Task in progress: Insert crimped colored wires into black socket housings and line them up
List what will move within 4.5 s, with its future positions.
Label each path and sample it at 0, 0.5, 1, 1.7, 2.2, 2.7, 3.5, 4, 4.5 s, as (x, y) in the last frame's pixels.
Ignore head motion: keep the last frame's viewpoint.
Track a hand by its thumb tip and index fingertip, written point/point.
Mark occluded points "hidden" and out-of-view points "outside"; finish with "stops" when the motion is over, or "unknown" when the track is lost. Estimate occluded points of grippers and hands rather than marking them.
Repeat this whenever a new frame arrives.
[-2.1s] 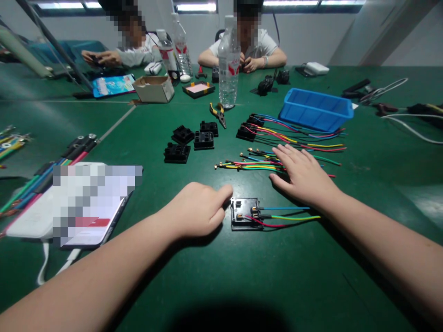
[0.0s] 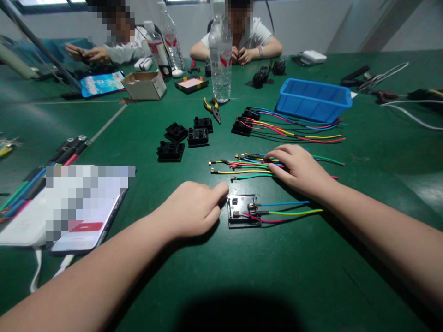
right hand: (269, 166)/(264, 160) (272, 164)/(265, 160) (273, 165)/(265, 159) (269, 169)/(265, 166) (273, 166)/(271, 166) (277, 163)/(275, 164) (284, 159)/(284, 158) (288, 160)/(282, 156) (272, 164)/(274, 159)

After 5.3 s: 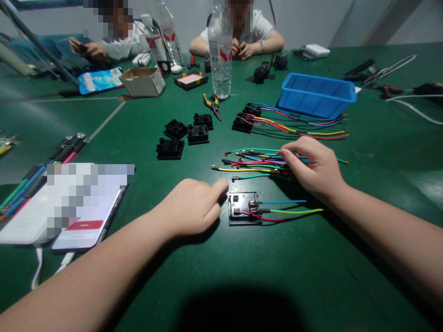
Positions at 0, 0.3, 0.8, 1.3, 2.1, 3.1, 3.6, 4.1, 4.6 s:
green crimped wire: (267, 151) (265, 161) (260, 171) (255, 180) (258, 178) (259, 184) (260, 191) (262, 192) (261, 194)
left hand: (216, 200)/(218, 199) (216, 201)/(217, 200) (216, 201)/(217, 200) (216, 202)/(218, 201) (213, 191)/(215, 189) (228, 190)/(223, 193) (234, 200)/(236, 193) (232, 201)/(233, 197) (231, 202)/(233, 197)
right hand: (282, 154)/(280, 159) (279, 160)/(283, 169) (274, 176)/(271, 177) (265, 183)/(264, 179) (269, 176)/(269, 175) (268, 190)/(264, 190) (266, 196)/(282, 204) (268, 197)/(284, 203) (268, 200)/(284, 205)

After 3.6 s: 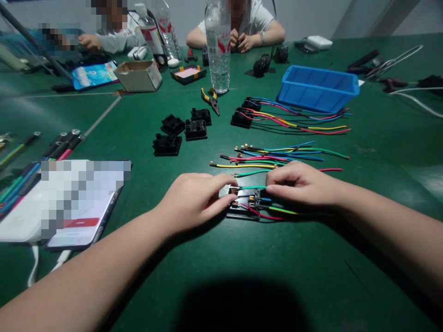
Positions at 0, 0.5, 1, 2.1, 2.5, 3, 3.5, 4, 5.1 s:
left hand: (232, 197)/(234, 189) (230, 198)/(232, 193) (229, 198)/(231, 193) (232, 198)/(231, 196) (229, 197)/(232, 192) (222, 196)/(230, 196) (222, 195)/(231, 195) (221, 195)/(230, 195) (229, 191)/(231, 187)

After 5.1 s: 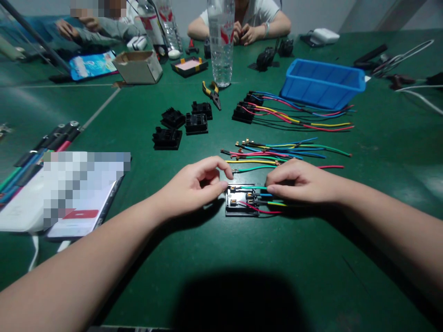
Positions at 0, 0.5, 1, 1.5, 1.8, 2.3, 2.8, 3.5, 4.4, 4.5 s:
green crimped wire: (259, 188) (262, 189) (267, 198) (267, 208) (271, 216) (276, 220) (276, 217) (276, 211) stops
left hand: (229, 186)/(232, 182) (233, 189)/(236, 186) (237, 196)/(239, 194) (237, 202)/(234, 196) (239, 205)/(241, 195) (243, 212)/(252, 192) (243, 213)/(250, 185) (241, 204)/(251, 184) (236, 208)/(252, 186) (235, 206)/(249, 185)
right hand: (266, 193)/(284, 199) (266, 203)/(276, 202) (275, 221)/(283, 212) (269, 205)/(273, 208) (266, 205)/(272, 207) (268, 209)/(270, 209) (267, 206)/(264, 206) (267, 204)/(272, 209) (268, 204)/(269, 210) (268, 204)/(268, 210)

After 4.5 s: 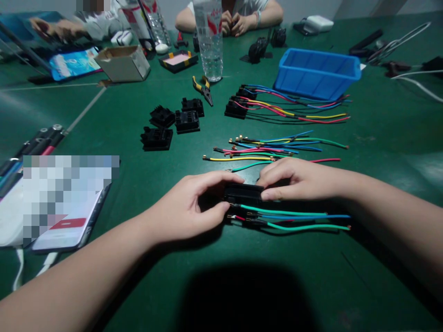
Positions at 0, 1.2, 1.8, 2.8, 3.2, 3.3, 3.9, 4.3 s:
black socket housing with colored wires: (244, 199) (235, 198) (233, 202) stops
green crimped wire: (273, 212) (259, 198) (255, 191) (256, 190) (258, 191) (258, 191) (257, 190) (254, 190)
left hand: (228, 208)/(243, 184) (222, 191)/(232, 181) (226, 185)/(230, 189) (231, 178)/(233, 183) (231, 179)/(233, 184) (230, 178)/(233, 182) (231, 180)/(232, 185) (240, 203)/(235, 183)
right hand: (262, 204)/(263, 208) (260, 199)/(273, 206) (261, 204)/(275, 206) (260, 203)/(278, 203) (259, 208)/(276, 204) (259, 210)/(274, 206) (257, 211)/(272, 207) (256, 219)/(267, 209)

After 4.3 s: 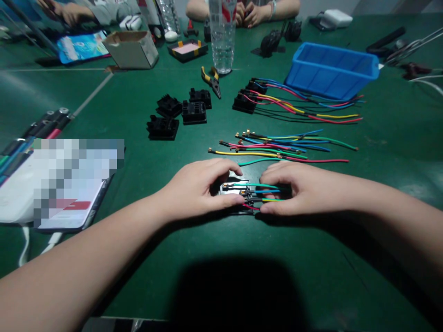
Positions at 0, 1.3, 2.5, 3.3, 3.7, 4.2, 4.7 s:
black socket housing with colored wires: (237, 197) (234, 192) (223, 178) (220, 172) (218, 166) (217, 166) (214, 168)
green crimped wire: (259, 185) (261, 181) (248, 163) (247, 161) (246, 157) (247, 159) (243, 167)
left hand: (244, 197)/(240, 177) (238, 204)/(240, 182) (215, 163)/(229, 147) (217, 157)/(228, 144) (213, 161)/(222, 139) (221, 168)/(222, 139) (228, 171)/(217, 148)
right hand: (260, 214)/(270, 205) (259, 212)/(271, 201) (264, 177)/(268, 181) (263, 175)/(268, 177) (264, 173)/(270, 176) (263, 174)/(270, 177) (260, 181)/(270, 184)

